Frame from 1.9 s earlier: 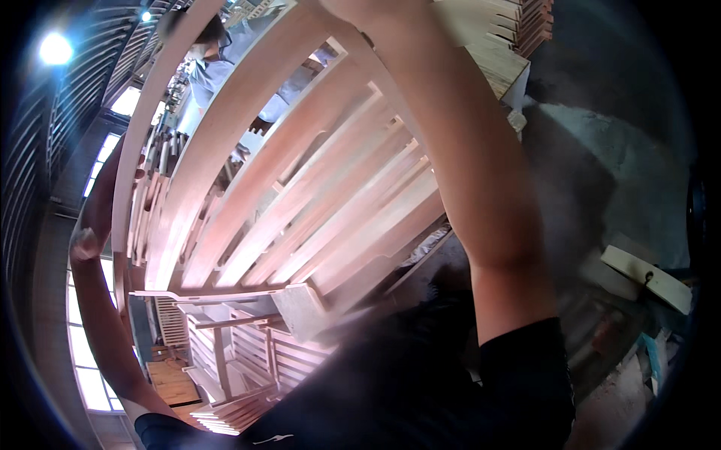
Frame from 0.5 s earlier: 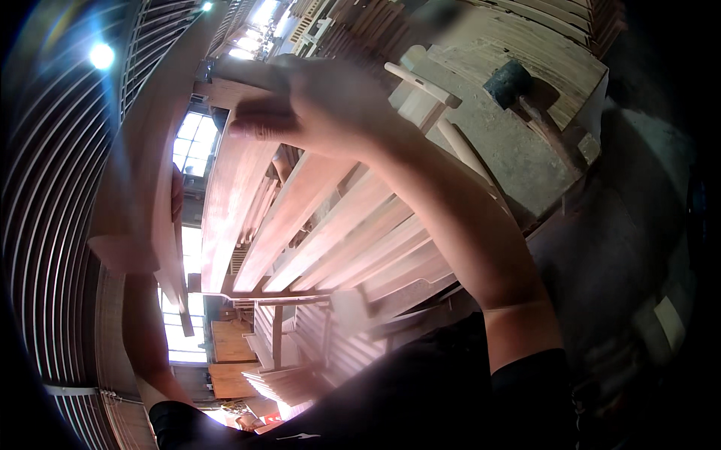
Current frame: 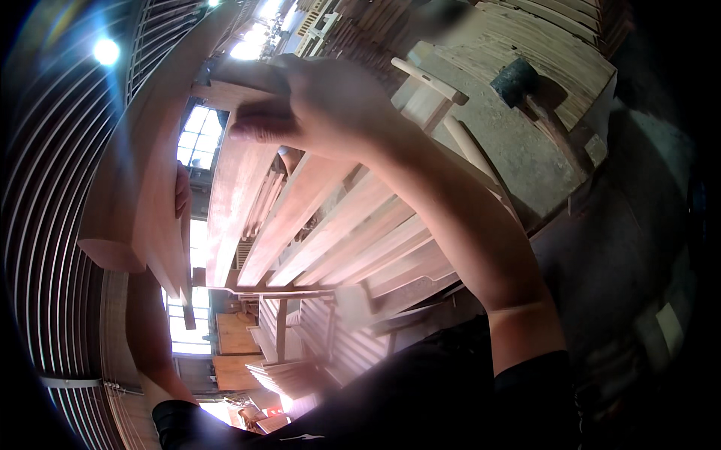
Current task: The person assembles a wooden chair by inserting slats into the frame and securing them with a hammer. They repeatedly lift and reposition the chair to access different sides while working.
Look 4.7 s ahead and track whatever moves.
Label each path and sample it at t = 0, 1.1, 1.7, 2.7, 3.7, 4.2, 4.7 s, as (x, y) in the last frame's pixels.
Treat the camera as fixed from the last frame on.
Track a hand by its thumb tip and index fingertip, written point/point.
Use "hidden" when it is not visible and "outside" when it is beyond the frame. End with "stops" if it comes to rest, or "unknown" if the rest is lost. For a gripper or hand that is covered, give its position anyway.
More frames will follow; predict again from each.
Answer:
slatted wooden chair frame: (336, 219) (332, 224) (335, 224) (354, 220) stops
wide wooden rail with curved end pieces: (152, 186) (132, 197) (141, 186) (172, 162) (226, 175) (291, 112) (305, 117)
rubber mallet with wooden handle: (526, 97) (526, 97) (526, 97) (526, 97) (542, 101) hidden outside
left hand: (120, 205)/(168, 195) (129, 203)/(171, 198) (123, 192)/(159, 200) (170, 197)/(189, 190) (159, 153)/(189, 158) (170, 121)/(204, 148) (189, 128)/(213, 145)
right hand: (243, 138)/(293, 88) (245, 138)/(280, 91) (246, 141)/(288, 87) (339, 110)/(344, 79) (537, 146)/(546, 144) unknown

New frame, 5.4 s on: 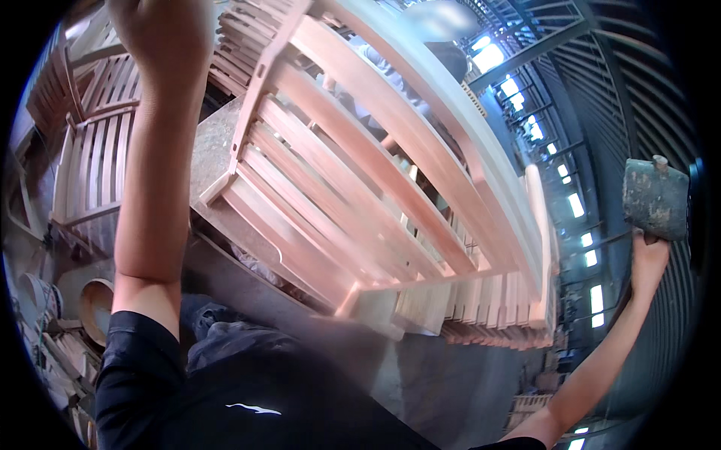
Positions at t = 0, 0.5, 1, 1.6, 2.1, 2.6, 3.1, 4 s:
slatted wooden chair frame: (344, 186) (353, 182) (379, 200) (348, 190) (348, 187) (356, 189) (353, 189) (367, 208)
rubber mallet with wooden handle: (655, 205) (543, 23) outside outside outside hidden outside outside
left hand: outside (343, 34)/outside (353, 32)/(369, 24) (348, 15)/(347, 8) (353, 10)/outside (358, 14)/(325, 4) (356, 36)/(341, 19) (355, 56)/(343, 41)
right hand: (641, 229)/(649, 224) (520, 47)/(532, 44) (458, 17)/(482, 25) (412, 12)/(444, 9) (412, 11)/(444, 9) outside outside (457, 3)/(475, 5)

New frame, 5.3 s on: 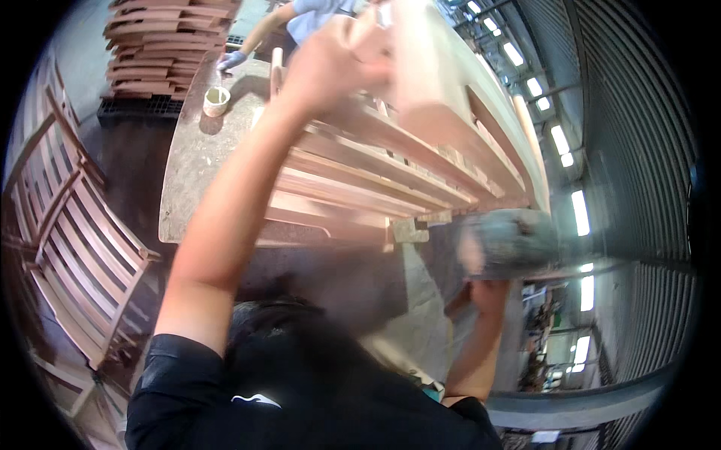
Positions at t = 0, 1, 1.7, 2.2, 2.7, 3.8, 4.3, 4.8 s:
slatted wooden chair frame: (360, 174) (392, 164) (375, 154) (405, 174) (347, 154) (384, 163) (284, 409) outside
wide wooden rail with curved end pieces: (467, 101) (467, 101) (471, 77) (487, 100) (426, 87) (464, 34) hidden outside
rubber mallet with wooden handle: (505, 247) (436, 194) (433, 208) stops
left hand: (391, 64)/(348, 33) (280, 240)/(245, 253) (381, 236)/(373, 242) (386, 233)/(368, 232) (450, 209)/(450, 182) (543, 204)/(583, 176) unknown
right hand: (473, 267)/(484, 250) (429, 196)/(430, 199) (461, 168)/(443, 157) (490, 171)/(463, 165) (391, 231)/(386, 236) (346, 190)/(334, 187) (337, 321)/(308, 341) outside

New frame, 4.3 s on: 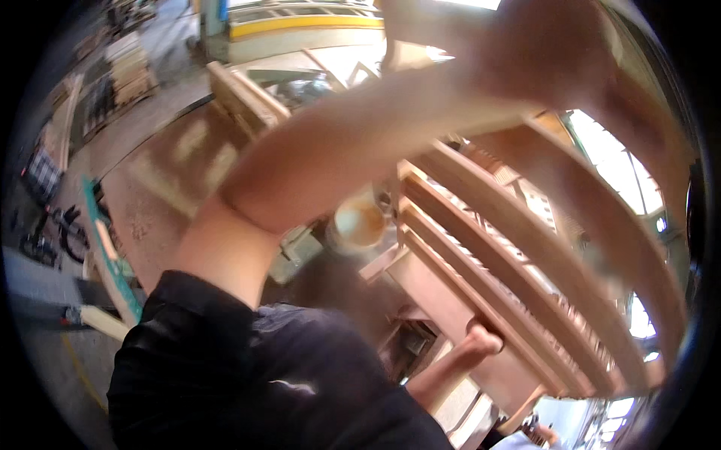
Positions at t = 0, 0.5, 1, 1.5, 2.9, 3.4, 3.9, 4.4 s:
slatted wooden chair frame: (513, 264) (269, 70) (178, 84) (169, 108) (196, 73) (175, 94) (180, 122) (175, 128)
wide wooden rail with curved end pieces: (625, 79) hidden hidden hidden (78, 100) (52, 147) (33, 221) (41, 204)
right hand: (515, 320)/(516, 302) (381, 57)/(367, 48) (274, 46)/(262, 42) (255, 53)/(245, 57) (263, 45)/(259, 50) (246, 47)/(241, 50) (244, 66)/(241, 67) (233, 70)/(228, 71)

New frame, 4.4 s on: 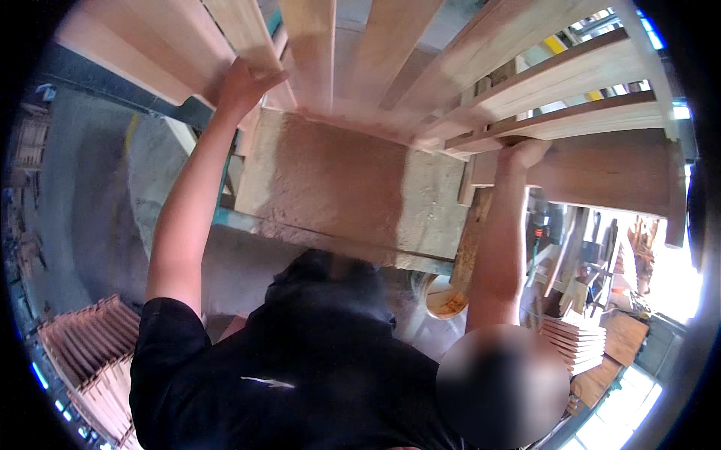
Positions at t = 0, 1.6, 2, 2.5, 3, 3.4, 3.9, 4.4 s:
slatted wooden chair frame: (434, 79) (410, 70) (395, 81) (387, 89) (378, 88) (377, 91) stops
wide wooden rail with curved end pieces: (152, 45) (208, 70) (227, 81) (228, 91) (233, 93) (235, 95) stops
left hand: (280, 75)/(258, 67) (243, 128)/(222, 102) stops
right hand: (546, 125)/(538, 111) (277, 94)/(288, 92) (276, 91)/(287, 89) (273, 87)/(286, 85) (270, 88)/(279, 83) stops

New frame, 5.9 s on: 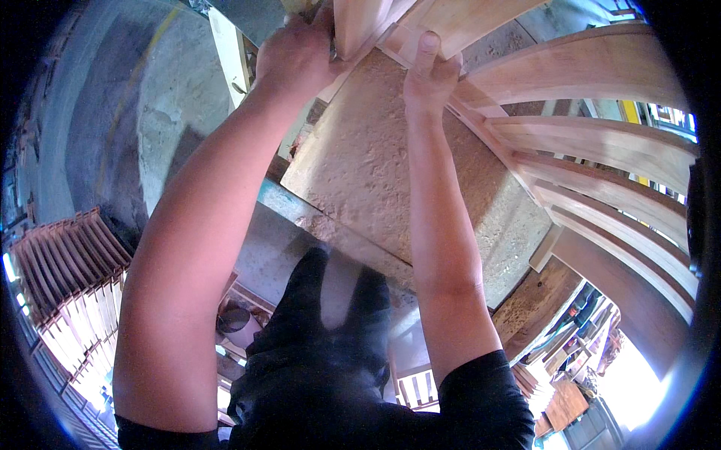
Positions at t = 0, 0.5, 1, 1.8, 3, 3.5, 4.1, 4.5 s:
slatted wooden chair frame: (563, 135) (575, 131) (592, 144) (594, 133) (581, 120) (586, 141) (635, 189) (633, 186)
wide wooden rail with curved end pieces: (360, 22) (354, 13) outside outside hidden hidden hidden hidden
left hand: (349, 61)/(318, 25) (349, 59)/(324, 25) (337, 62)/(328, 18) (343, 69)/(333, 29) (444, 88)/(396, 9) unknown
right hand: (428, 34)/(433, 29) (446, 181)/(461, 153) (527, 309)/(560, 309) (532, 313)/(553, 310) (530, 313)/(554, 310) (594, 307)/(612, 308) (646, 298)/(642, 291) (644, 296)/(640, 290)

